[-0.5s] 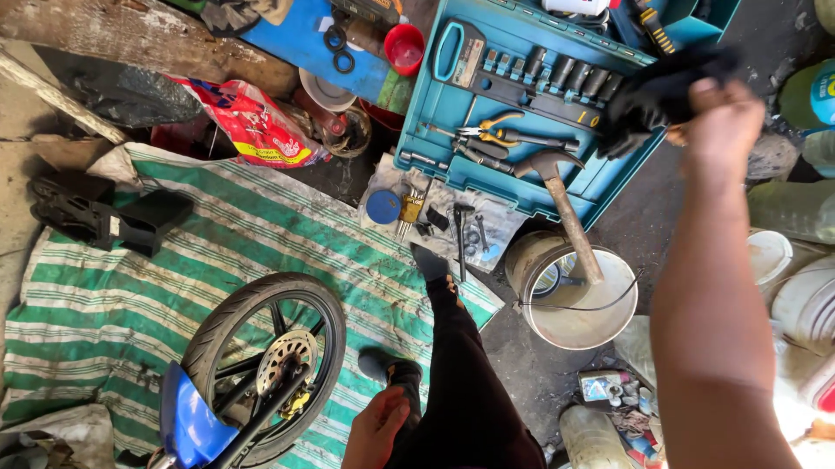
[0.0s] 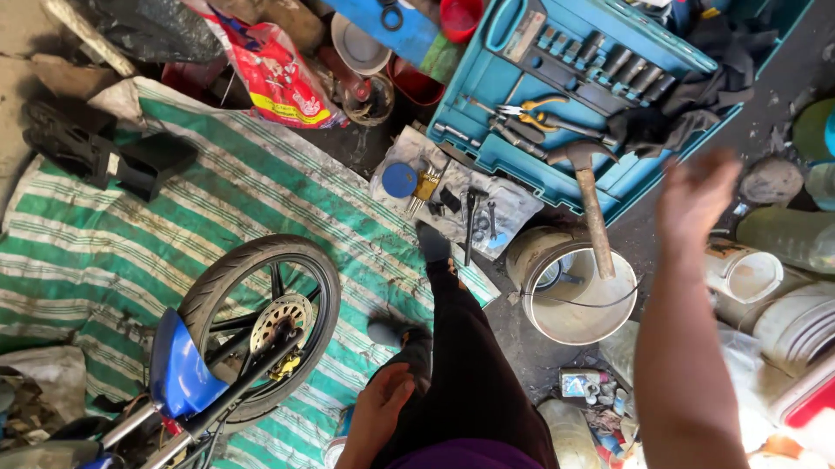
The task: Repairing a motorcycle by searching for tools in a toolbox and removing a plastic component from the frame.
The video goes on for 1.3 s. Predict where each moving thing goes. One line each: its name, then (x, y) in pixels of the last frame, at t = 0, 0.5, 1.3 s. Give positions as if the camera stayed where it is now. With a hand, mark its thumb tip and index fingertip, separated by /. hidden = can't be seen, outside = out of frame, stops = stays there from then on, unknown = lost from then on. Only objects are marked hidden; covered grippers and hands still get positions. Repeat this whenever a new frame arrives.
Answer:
left hand: (409, 383)/(409, 368) (452, 406)/(454, 376) (372, 389)/(376, 379)
right hand: (675, 161)/(708, 157) (517, 167)/(520, 165) (531, 97)/(537, 109)

